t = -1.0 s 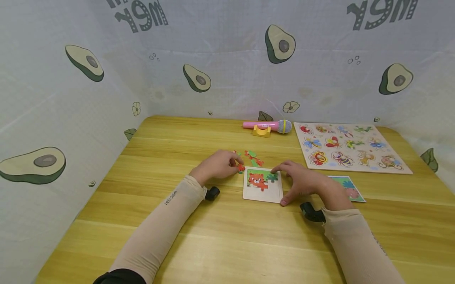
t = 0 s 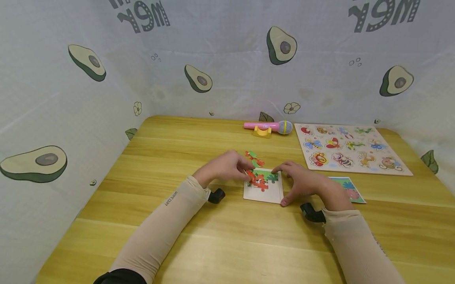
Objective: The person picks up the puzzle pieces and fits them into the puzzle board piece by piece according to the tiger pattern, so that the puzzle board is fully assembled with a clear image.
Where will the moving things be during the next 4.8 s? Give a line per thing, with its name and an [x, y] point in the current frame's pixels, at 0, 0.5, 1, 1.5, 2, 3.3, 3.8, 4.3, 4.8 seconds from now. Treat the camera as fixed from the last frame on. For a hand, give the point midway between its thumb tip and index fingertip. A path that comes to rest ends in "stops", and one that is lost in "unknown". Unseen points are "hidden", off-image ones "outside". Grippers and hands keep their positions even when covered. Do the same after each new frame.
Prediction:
orange tiger body puzzle piece: [251, 174] [259, 181] [269, 186] [272, 188] stops
left hand: [261, 176] [272, 187] [279, 188] [281, 190] [280, 188] [281, 187] [252, 158] [248, 161] [253, 167]

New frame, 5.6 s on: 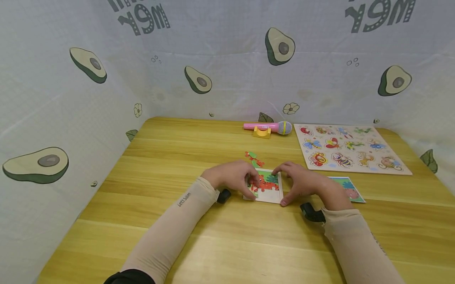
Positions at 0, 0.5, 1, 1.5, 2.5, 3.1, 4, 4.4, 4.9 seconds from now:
left hand: [265, 196] [262, 194] [261, 194] [262, 195] [263, 196] [263, 180] [260, 155] stops

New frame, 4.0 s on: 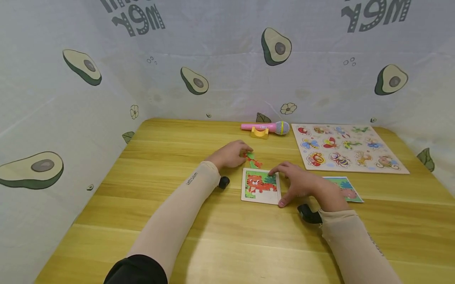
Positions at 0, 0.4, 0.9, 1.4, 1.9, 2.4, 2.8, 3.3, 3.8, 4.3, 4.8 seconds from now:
green and orange edge puzzle piece: [250, 155] [249, 156] [247, 155] [242, 157] [253, 170] [259, 191] [260, 195] stops
left hand: [258, 156] [259, 156] [256, 157] [253, 155] [263, 170] [269, 194] [268, 199] [269, 198] [270, 199] [267, 185] [262, 165]

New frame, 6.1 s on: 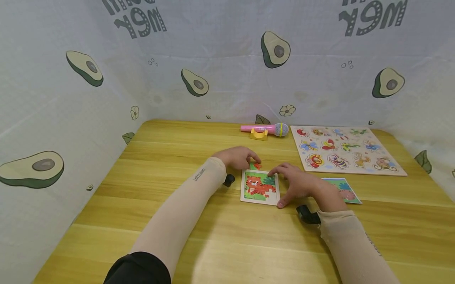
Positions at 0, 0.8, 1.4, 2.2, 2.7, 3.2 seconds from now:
orange and green corner puzzle piece: [255, 166] [251, 164] [256, 169] [268, 190] [270, 194] [271, 194]
left hand: [263, 166] [259, 164] [264, 172] [275, 197] [278, 200] [281, 196]

